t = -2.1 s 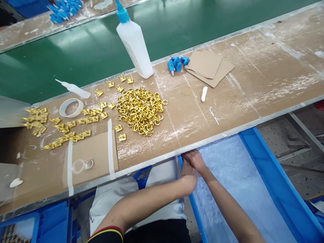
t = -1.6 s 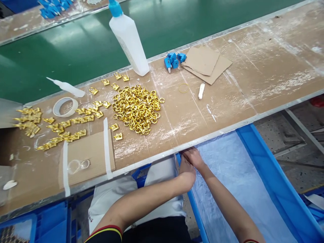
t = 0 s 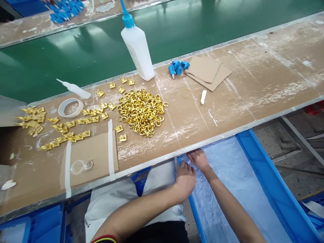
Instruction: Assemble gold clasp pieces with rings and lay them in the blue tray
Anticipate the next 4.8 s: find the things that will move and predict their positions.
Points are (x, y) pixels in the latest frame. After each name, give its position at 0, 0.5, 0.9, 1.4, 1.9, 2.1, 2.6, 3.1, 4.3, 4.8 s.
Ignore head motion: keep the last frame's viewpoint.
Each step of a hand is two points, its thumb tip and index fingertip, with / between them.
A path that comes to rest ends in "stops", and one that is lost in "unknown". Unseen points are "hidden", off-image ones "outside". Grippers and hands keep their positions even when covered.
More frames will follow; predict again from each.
gold clasp: hidden hidden hidden hidden hidden hidden hidden hidden (79, 136) (23, 145)
left hand: (196, 181)/(191, 169) (197, 182)/(191, 169) (197, 181)/(191, 170) (196, 183)/(191, 170) (197, 184)/(191, 170) (197, 184)/(191, 171) (197, 188)/(193, 174) (199, 202)/(194, 189) (60, 144)/(65, 141) outside

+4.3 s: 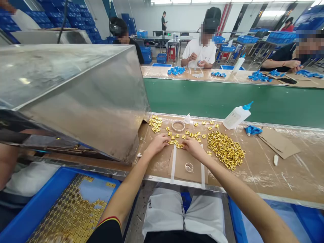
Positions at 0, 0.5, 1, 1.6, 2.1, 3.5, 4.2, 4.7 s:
gold clasp: (170, 142) (166, 139) outside outside stops
gold clasp: (182, 145) (199, 149) outside outside stops
gold clasp: hidden hidden hidden hidden hidden (253, 169) outside hidden
gold clasp: hidden hidden hidden hidden hidden (287, 187) outside outside
left hand: (167, 143)/(169, 143) (166, 141)/(167, 145) outside outside (165, 147)/(168, 144) (264, 178)/(259, 178) outside (200, 165)/(202, 164)
right hand: (183, 147)/(181, 146) (204, 152)/(200, 152) outside outside (204, 157)/(201, 156) (304, 198)/(296, 195) outside (254, 178)/(248, 174)

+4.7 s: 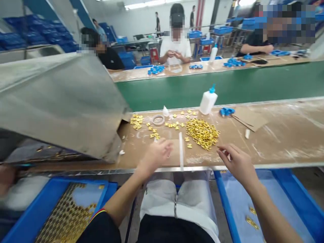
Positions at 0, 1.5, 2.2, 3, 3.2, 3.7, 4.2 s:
gold clasp: hidden (154, 130) (184, 130) (254, 205) (252, 199) stops
gold clasp: hidden (156, 130) (219, 142) (286, 240) (288, 239) hidden hidden
left hand: (171, 149)/(174, 148) (151, 130)/(153, 131) (183, 133)/(184, 134) (261, 209)/(259, 202) (252, 205)/(256, 204) (144, 140)/(148, 134) (155, 138)/(161, 136)
right hand: (218, 151)/(215, 150) (158, 132)/(157, 132) (217, 142)/(214, 142) (284, 240)/(284, 239) (289, 226)/(285, 222) (191, 140)/(189, 138) (182, 128)/(178, 123)

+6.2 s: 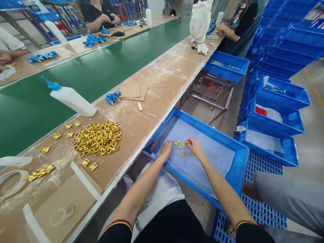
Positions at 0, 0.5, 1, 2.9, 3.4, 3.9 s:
gold clasp: (147, 168) (172, 150) (170, 148) stops
gold clasp: hidden hidden (19, 181) (54, 171) (142, 150) (171, 149)
left hand: (175, 148)/(173, 146) (171, 152)/(173, 150) (20, 204)/(28, 192) (54, 167)/(46, 178) (138, 152)/(137, 154) (176, 145)/(174, 141)
right hand: (184, 143)/(185, 143) (184, 137)/(186, 136) (166, 134)/(168, 135) (196, 169)/(195, 171) (219, 170)/(221, 166) (234, 194)/(234, 197)

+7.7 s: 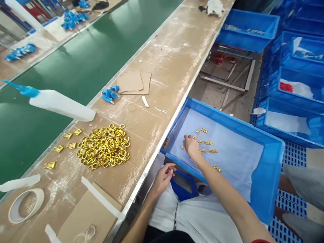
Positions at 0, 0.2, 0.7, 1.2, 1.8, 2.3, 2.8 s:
left hand: (173, 169)/(176, 166) (167, 162)/(170, 163) (166, 159)/(170, 161) (167, 159)/(171, 162) stops
right hand: (182, 140)/(183, 139) (181, 141)/(181, 140) (174, 137)/(169, 136) (174, 138)/(170, 138) (186, 146)/(184, 146) (175, 135)/(171, 133) (176, 135)/(172, 133)

